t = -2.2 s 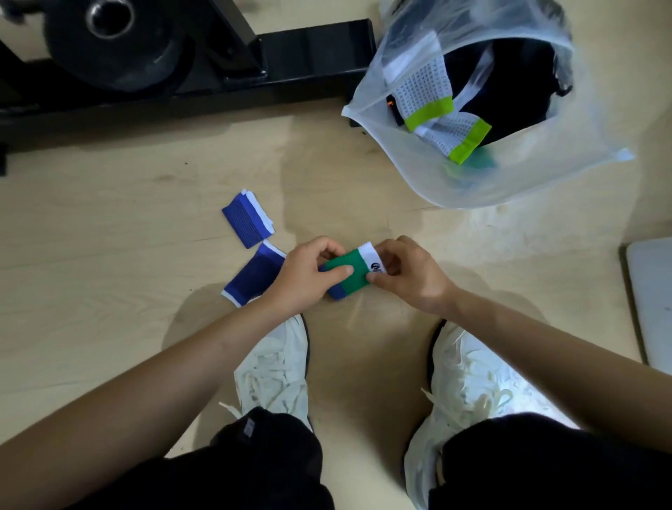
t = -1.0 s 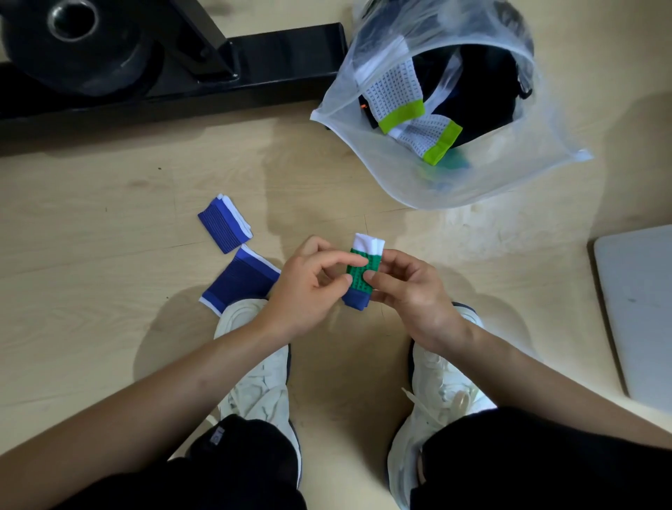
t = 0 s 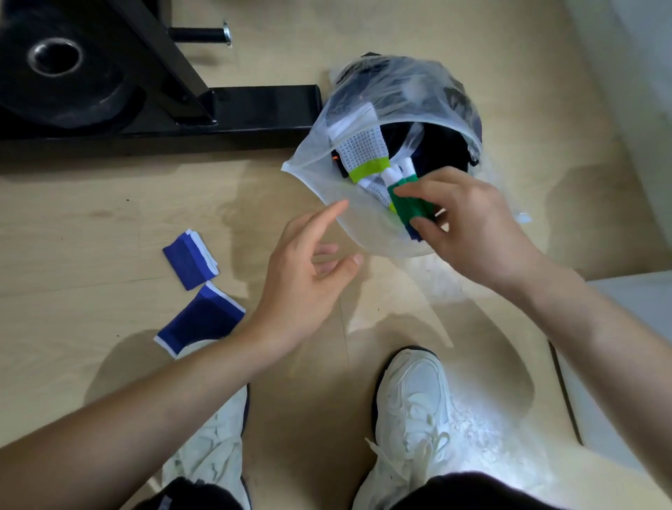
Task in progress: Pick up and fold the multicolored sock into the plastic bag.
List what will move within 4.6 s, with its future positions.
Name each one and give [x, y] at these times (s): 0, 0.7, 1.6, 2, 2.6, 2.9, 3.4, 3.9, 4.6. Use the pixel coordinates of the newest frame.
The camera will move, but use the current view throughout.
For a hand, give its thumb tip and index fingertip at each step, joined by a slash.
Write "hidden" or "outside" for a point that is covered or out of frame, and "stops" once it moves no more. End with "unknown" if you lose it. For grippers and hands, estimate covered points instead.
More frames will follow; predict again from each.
green, white and blue sock: [411, 202] [393, 175] [403, 187] stops
blue sock with white trim: [201, 321] [201, 321] [203, 325] [226, 316] [275, 297] [279, 296] [325, 283] [391, 181] [387, 169]
translucent plastic zip bag: [397, 152] [406, 144] [393, 154] [393, 154] [393, 154] [393, 154] [393, 154] [393, 154] [397, 136]
left hand: [357, 253]/[346, 200] [371, 220]/[349, 164] [197, 320]/[184, 303] [229, 322]/[220, 313] [258, 288]/[249, 287] [270, 276]/[275, 288] [305, 272]/[308, 260] [361, 240]/[345, 193] [357, 219]/[349, 165]
right hand: [421, 222]/[400, 190] [397, 190]/[382, 167] [271, 310]/[273, 301] [245, 324]/[245, 280] [313, 293]/[305, 279] [296, 318]/[287, 300] [341, 293]/[332, 273] [408, 207]/[391, 172] [386, 188]/[383, 167]

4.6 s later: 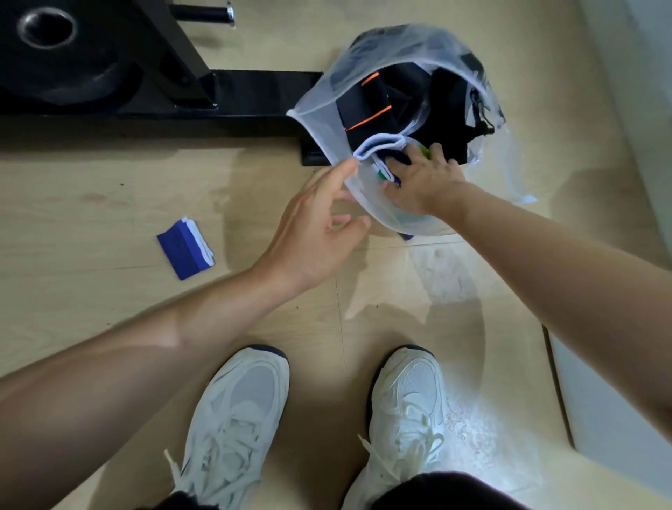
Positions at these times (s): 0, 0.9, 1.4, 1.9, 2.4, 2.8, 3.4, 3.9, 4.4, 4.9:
blue sock with white trim: [393, 163] [398, 176] [398, 176] [398, 176] [398, 176] hidden hidden hidden hidden hidden
blue sock with white trim: [186, 248] [251, 267] [334, 301] [389, 319] [424, 290] [394, 164] [373, 127] [423, 120] stops
green, white and blue sock: hidden [415, 214] [415, 214] [415, 214] [415, 214] [415, 214] [415, 214] [415, 214] [409, 209] [397, 270]
translucent plastic zip bag: [407, 128] [403, 151] [403, 151] [403, 151] [403, 151] [403, 151] [408, 115] [428, 100] [451, 78] [436, 114]
left hand: [362, 214]/[356, 157] [236, 264]/[237, 264] [310, 274]/[317, 262] [371, 335]/[382, 317] [350, 272]/[354, 257] [357, 212]/[336, 161] [367, 190]/[340, 122] [372, 167]/[348, 86] [385, 145]/[373, 49] [371, 180]/[362, 90]
right hand: [391, 183]/[388, 161] [310, 302]/[311, 283] [356, 318]/[352, 317] [405, 303]/[379, 305] [426, 291]/[434, 251] [407, 177]/[403, 142] [371, 154]/[361, 135] [415, 281]/[411, 269] [393, 235]/[414, 210] [397, 280]/[398, 273]

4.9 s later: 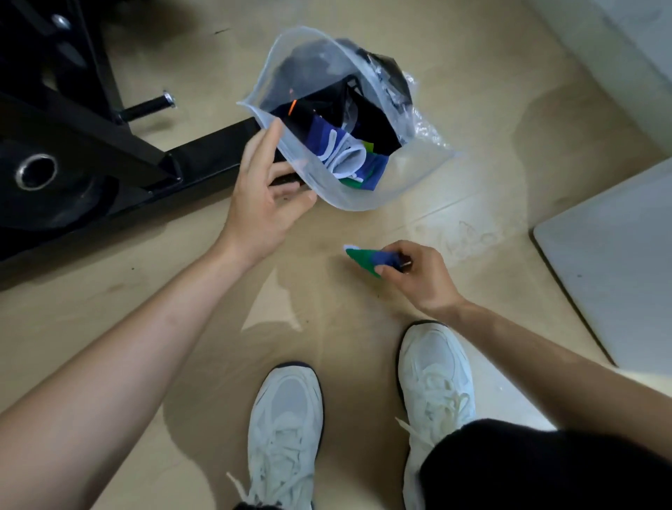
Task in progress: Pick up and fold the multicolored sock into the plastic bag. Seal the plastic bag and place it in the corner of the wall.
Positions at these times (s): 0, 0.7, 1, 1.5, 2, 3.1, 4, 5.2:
blue sock with white trim: [326, 140] [326, 140] [326, 140] [326, 140] [326, 140] hidden [325, 97] hidden
green, white and blue sock: [373, 260] [335, 308] [328, 302] [351, 303] [335, 271] [303, 134] hidden hidden
translucent plastic zip bag: [344, 121] [329, 146] [329, 146] [329, 146] [329, 146] [327, 92] [342, 41] [329, 315]
left hand: [313, 195]/[278, 125] [331, 306]/[326, 303] [322, 298]/[312, 290] [340, 314]/[347, 302] [340, 291]/[328, 272] [269, 159]/[276, 167] [265, 156]/[240, 136] [154, 208]/[150, 213]
right hand: [380, 268]/[380, 261] [351, 323]/[350, 298] [350, 302]/[348, 294] [360, 290]/[350, 285] [343, 289]/[351, 241] [323, 144]/[300, 141] [402, 155]/[413, 158] [544, 250]/[524, 178]

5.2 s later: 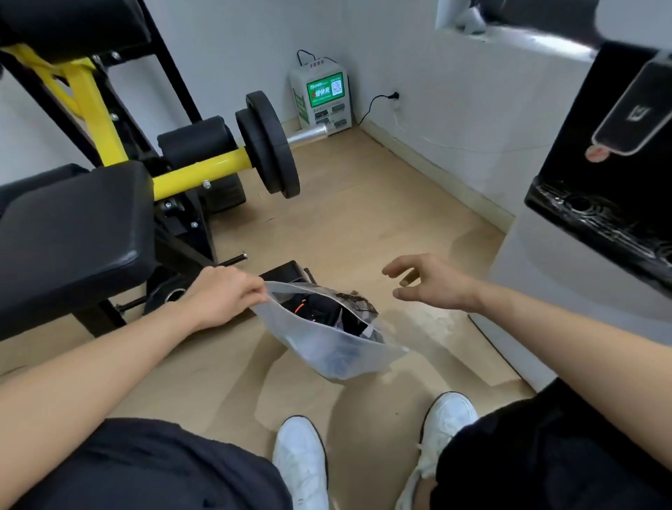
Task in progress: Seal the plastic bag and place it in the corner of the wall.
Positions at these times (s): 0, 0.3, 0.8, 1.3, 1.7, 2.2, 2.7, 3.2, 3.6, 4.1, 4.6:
green, white and blue sock: hidden hidden hidden hidden hidden [366, 344] [368, 344] [373, 332] [370, 359] [371, 331] [384, 280]
green, white and blue sock: hidden hidden hidden hidden hidden hidden hidden [328, 332] [323, 354] [324, 322] [344, 280]
translucent plastic zip bag: [326, 329] [329, 325] [333, 314] [341, 323] [343, 330] [348, 317] [354, 321] [357, 311] [354, 328] [357, 307] [364, 268]
left hand: [269, 291]/[264, 295] [266, 284]/[263, 288] [258, 284]/[257, 287] [337, 271]/[336, 257] [372, 281]/[360, 280] [323, 276]/[315, 278] [326, 281]/[317, 281] [282, 267]/[276, 269] [284, 279]/[282, 280] [287, 266]/[286, 264] [315, 235]/[318, 239]
right hand: [391, 294]/[384, 274] [398, 320]/[393, 305] [384, 276]/[385, 279] [378, 275]/[381, 277] [368, 283]/[372, 286] [402, 253]/[402, 254] [364, 270]/[367, 276] [389, 250]/[391, 253] [406, 293]/[411, 278] [404, 264]/[406, 272] [400, 226]/[404, 231]

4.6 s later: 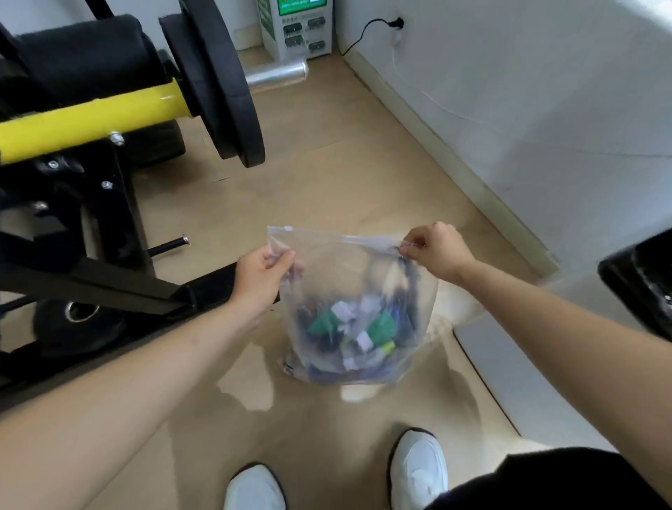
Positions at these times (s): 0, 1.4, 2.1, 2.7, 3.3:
green, white and blue sock: [380, 328] hidden outside outside outside
green, white and blue sock: [327, 322] hidden outside outside outside
translucent plastic zip bag: [355, 308] hidden outside outside outside

